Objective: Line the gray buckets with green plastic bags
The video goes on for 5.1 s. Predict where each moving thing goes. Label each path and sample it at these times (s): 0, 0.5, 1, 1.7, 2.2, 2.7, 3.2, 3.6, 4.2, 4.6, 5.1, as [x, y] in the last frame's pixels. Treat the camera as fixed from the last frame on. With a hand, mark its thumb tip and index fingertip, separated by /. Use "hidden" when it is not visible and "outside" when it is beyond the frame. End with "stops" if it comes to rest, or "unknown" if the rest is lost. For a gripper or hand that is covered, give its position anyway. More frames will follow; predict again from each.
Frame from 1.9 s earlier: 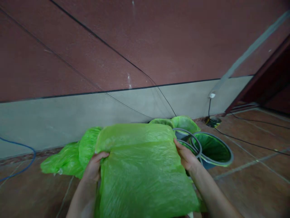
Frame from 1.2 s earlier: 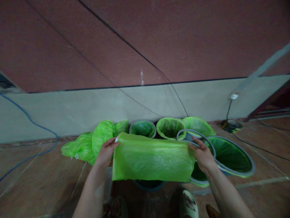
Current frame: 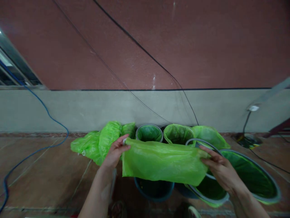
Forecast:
green plastic bag: [163, 162] [159, 158] [159, 156] [171, 176] [164, 164] [162, 160] [164, 159] [163, 157] [162, 154] [164, 153] [160, 147]
left hand: [130, 146]/[129, 136] [128, 146]/[129, 144] [121, 137]/[121, 141] [138, 166]/[142, 155] [126, 149]/[127, 149] unknown
right hand: [200, 159]/[198, 147] [202, 159]/[199, 156] [212, 149]/[210, 148] [219, 150]/[217, 157] [197, 154]/[188, 154] [194, 161]/[192, 151] [201, 155]/[202, 150] [201, 161]/[199, 148] [204, 154]/[204, 154] [210, 152]/[213, 158] [200, 152]/[200, 153]

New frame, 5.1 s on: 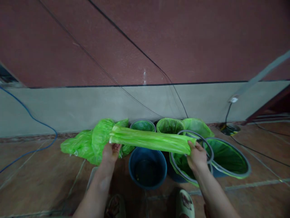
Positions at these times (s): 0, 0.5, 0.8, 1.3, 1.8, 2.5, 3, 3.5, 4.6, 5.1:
green plastic bag: [152, 140] [148, 152] [151, 145] [134, 146] [151, 154] [153, 165] [154, 174] [152, 171] [153, 174] [154, 172]
left hand: [118, 140]/[119, 139] [154, 148]/[159, 147] [128, 135]/[132, 134] [109, 132]/[108, 130] [152, 155]/[154, 153] [144, 159]/[148, 156] [143, 154]/[150, 153] [154, 160]/[149, 154] [145, 153]/[147, 155] [129, 157]/[131, 155]
right hand: [188, 141]/[188, 142] [171, 152]/[171, 152] [175, 151]/[178, 152] [163, 159]/[163, 157] [158, 149]/[156, 152] [155, 163]/[155, 152] [153, 168]/[151, 159] [156, 158]/[156, 159] [154, 158]/[155, 152] [168, 153]/[164, 152]

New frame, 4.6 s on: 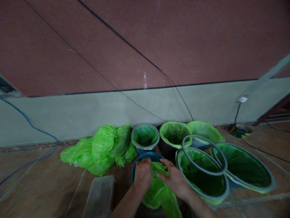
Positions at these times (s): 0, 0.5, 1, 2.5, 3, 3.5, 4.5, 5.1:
green plastic bag: [159, 191] [161, 187] [151, 186] [151, 179] [153, 180] [155, 179] [156, 176] [150, 177]
left hand: [149, 165]/[151, 166] [131, 169]/[134, 165] [135, 165]/[135, 163] [130, 170]/[131, 172] [133, 185]/[132, 183] [138, 195]/[138, 193] [161, 208]/[159, 190] [148, 208]/[152, 204]
right hand: [160, 172]/[160, 163] [175, 164]/[171, 163] [167, 169]/[167, 159] [173, 171]/[172, 165] [176, 180]/[174, 178] unknown

